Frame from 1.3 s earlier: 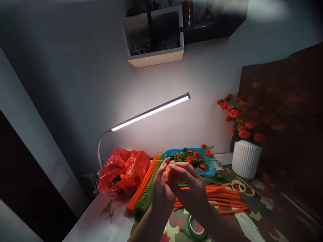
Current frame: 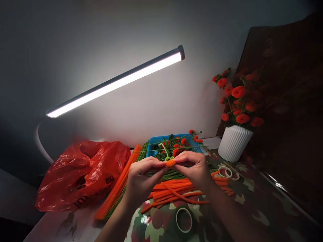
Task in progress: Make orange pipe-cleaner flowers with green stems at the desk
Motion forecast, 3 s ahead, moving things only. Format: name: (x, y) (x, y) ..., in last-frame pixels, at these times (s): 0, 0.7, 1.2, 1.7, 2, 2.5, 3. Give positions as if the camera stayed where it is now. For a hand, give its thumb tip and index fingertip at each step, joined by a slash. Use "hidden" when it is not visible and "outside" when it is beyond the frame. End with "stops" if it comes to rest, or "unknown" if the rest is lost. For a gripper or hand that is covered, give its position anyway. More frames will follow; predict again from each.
orange pipe-cleaner flower with green stem: (171, 163) (167, 164) (169, 167) (170, 165) (168, 164) (167, 168) (164, 171)
left hand: (168, 170)/(168, 167) (165, 167)/(166, 153) (169, 171)/(169, 164) (169, 171)/(164, 159) (171, 168)/(169, 165) (175, 171)/(169, 168) (173, 173)/(167, 168)
right hand: (171, 166)/(172, 165) (168, 167)/(167, 165) (168, 171)/(169, 169) (171, 166)/(172, 164) (170, 168)/(170, 159) (172, 170)/(164, 165) (169, 173)/(162, 167)

